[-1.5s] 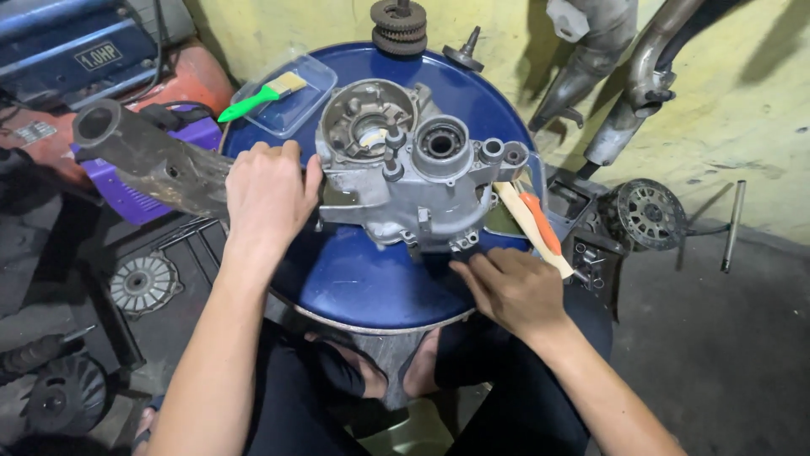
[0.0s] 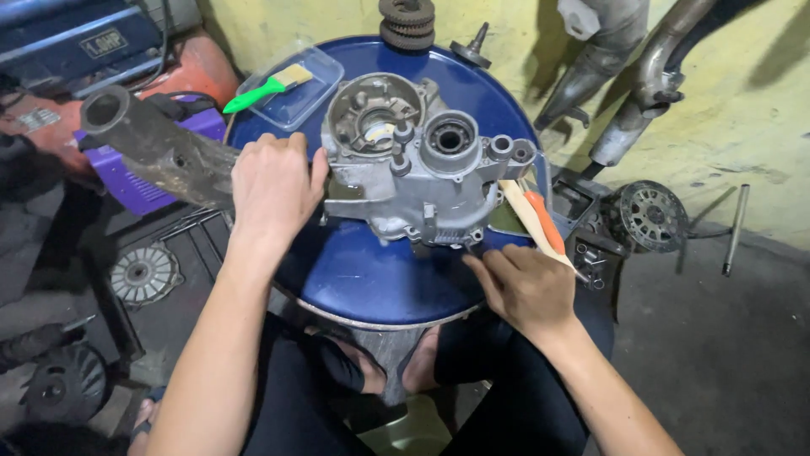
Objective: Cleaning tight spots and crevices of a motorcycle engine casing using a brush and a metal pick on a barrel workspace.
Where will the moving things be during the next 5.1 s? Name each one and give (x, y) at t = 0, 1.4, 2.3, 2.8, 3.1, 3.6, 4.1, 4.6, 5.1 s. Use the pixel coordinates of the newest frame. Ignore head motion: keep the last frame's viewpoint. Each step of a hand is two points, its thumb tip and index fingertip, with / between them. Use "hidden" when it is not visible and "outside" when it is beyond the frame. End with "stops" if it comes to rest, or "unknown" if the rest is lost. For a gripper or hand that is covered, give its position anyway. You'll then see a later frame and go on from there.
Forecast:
small black wire brush: (456, 251) (456, 217) (452, 237) (441, 195) (450, 233) (435, 205) (458, 238) (447, 205) (460, 239)
right hand: (472, 259)/(497, 275) (475, 233)/(502, 259) (469, 263)/(463, 284) (457, 216)/(452, 241) (467, 255)/(463, 275) (453, 224)/(456, 243) (477, 256)/(478, 274) (465, 219)/(467, 236) (478, 257)/(483, 276)

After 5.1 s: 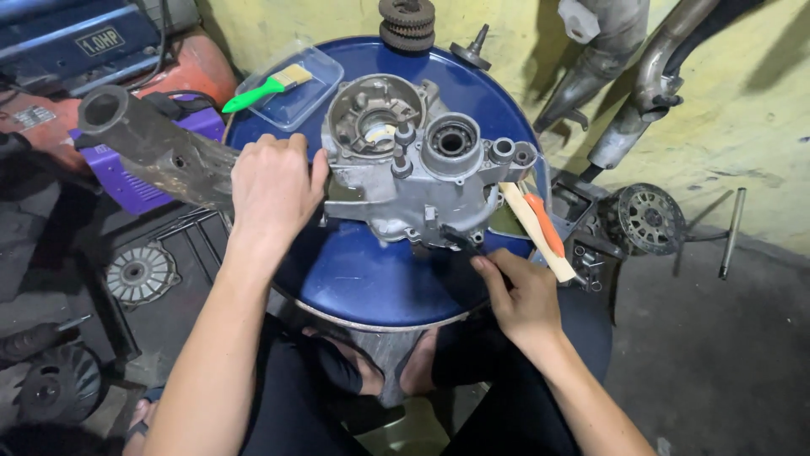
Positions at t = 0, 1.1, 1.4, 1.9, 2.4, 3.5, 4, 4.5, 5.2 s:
small black wire brush: (461, 242) (459, 257) (432, 239) (438, 254) (452, 220) (477, 206) (457, 259) (458, 203) (448, 244)
right hand: (479, 261)/(484, 279) (478, 277)/(503, 290) (463, 251)/(480, 254) (459, 268)/(473, 267) (472, 244)/(482, 251) (505, 229)/(505, 249) (468, 278)/(465, 313) (474, 227)/(460, 262) (466, 264)/(460, 300)

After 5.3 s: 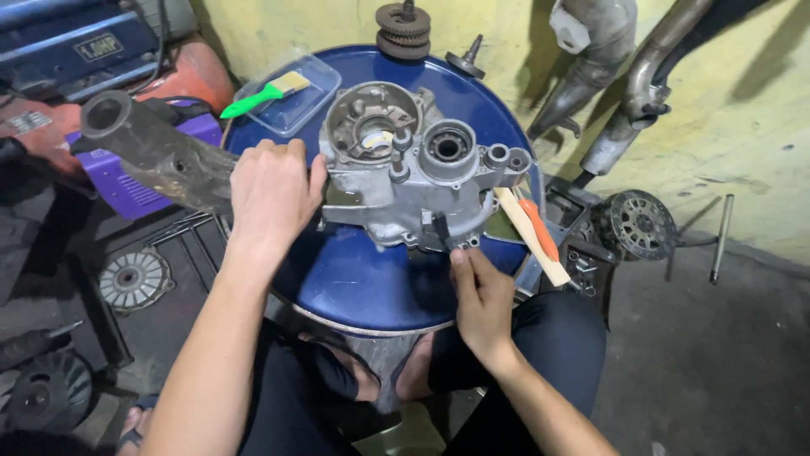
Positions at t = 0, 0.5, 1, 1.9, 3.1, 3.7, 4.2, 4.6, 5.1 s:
small black wire brush: (444, 231) (442, 229) (444, 232) (449, 253) (446, 235) (443, 223) (448, 241) (444, 204) (449, 249)
right hand: (459, 249)/(454, 286) (454, 253)/(447, 289) (461, 251)/(456, 288) (466, 272)/(463, 308) (463, 254)/(458, 290) (459, 243)/(457, 276) (467, 256)/(463, 293) (463, 222)/(456, 261) (467, 267)/(464, 304)

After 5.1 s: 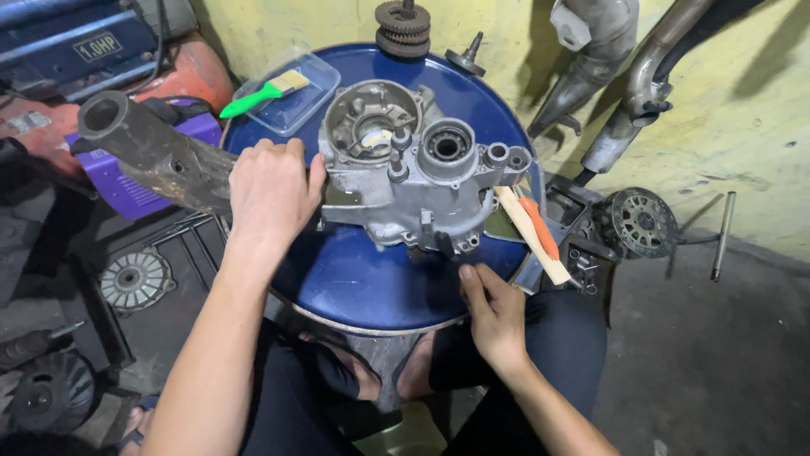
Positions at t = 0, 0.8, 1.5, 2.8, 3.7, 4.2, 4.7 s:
small black wire brush: (449, 248) (443, 219) (437, 232) (434, 206) (447, 238) (440, 218) (454, 246)
right hand: (468, 267)/(464, 304) (463, 239)/(458, 278) (456, 250)/(449, 287) (452, 226)/(446, 261) (465, 255)/(456, 292) (457, 238)/(454, 270) (476, 264)/(480, 291)

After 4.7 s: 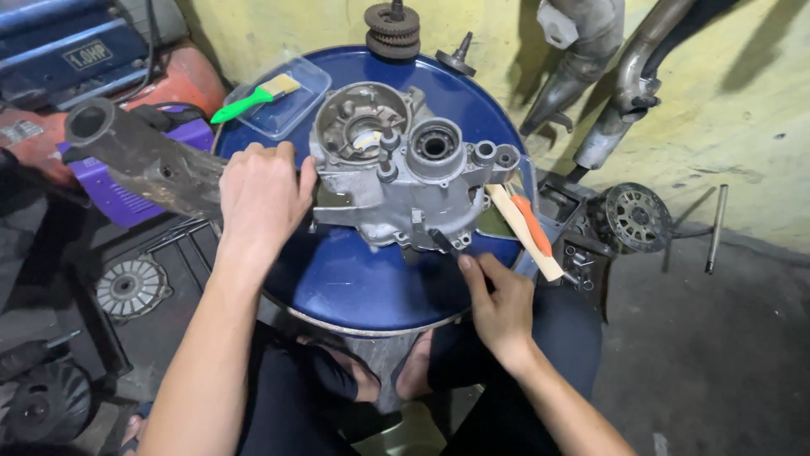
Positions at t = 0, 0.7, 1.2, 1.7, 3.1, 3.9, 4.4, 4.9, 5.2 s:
small black wire brush: (445, 244) (459, 221) (419, 257) (417, 240) (419, 242) (416, 239) (415, 258) (442, 259) (399, 241)
right hand: (467, 262)/(472, 289) (477, 242)/(481, 270) (435, 267)/(454, 270) (443, 249)/(455, 248) (425, 261)/(411, 267) (438, 251)/(439, 245) (437, 270)/(436, 265) (465, 270)/(466, 271) (417, 255)/(419, 248)

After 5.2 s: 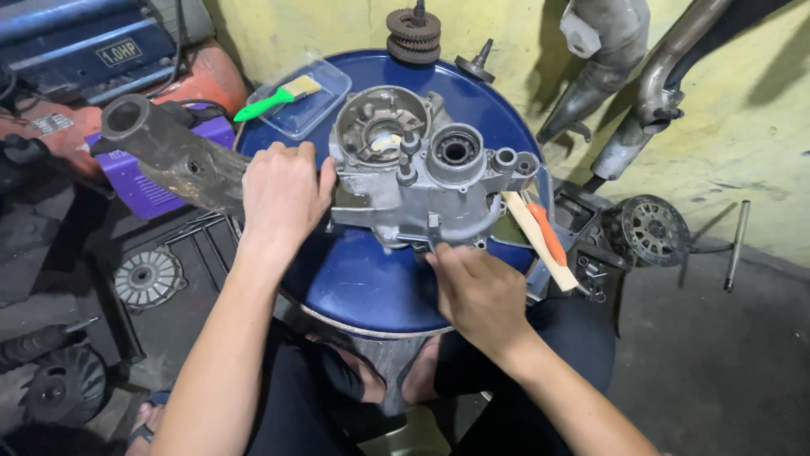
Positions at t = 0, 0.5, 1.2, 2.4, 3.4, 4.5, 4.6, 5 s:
small black wire brush: (415, 243) (434, 255) (409, 244) (412, 248) (409, 247) (422, 248) (433, 254) (459, 257)
right hand: (433, 259)/(435, 251) (458, 262)/(461, 259) (428, 258)/(432, 256) (432, 262)/(439, 264) (427, 260)/(433, 259) (442, 259)/(446, 261) (455, 257)/(459, 261) (479, 264)/(484, 275)

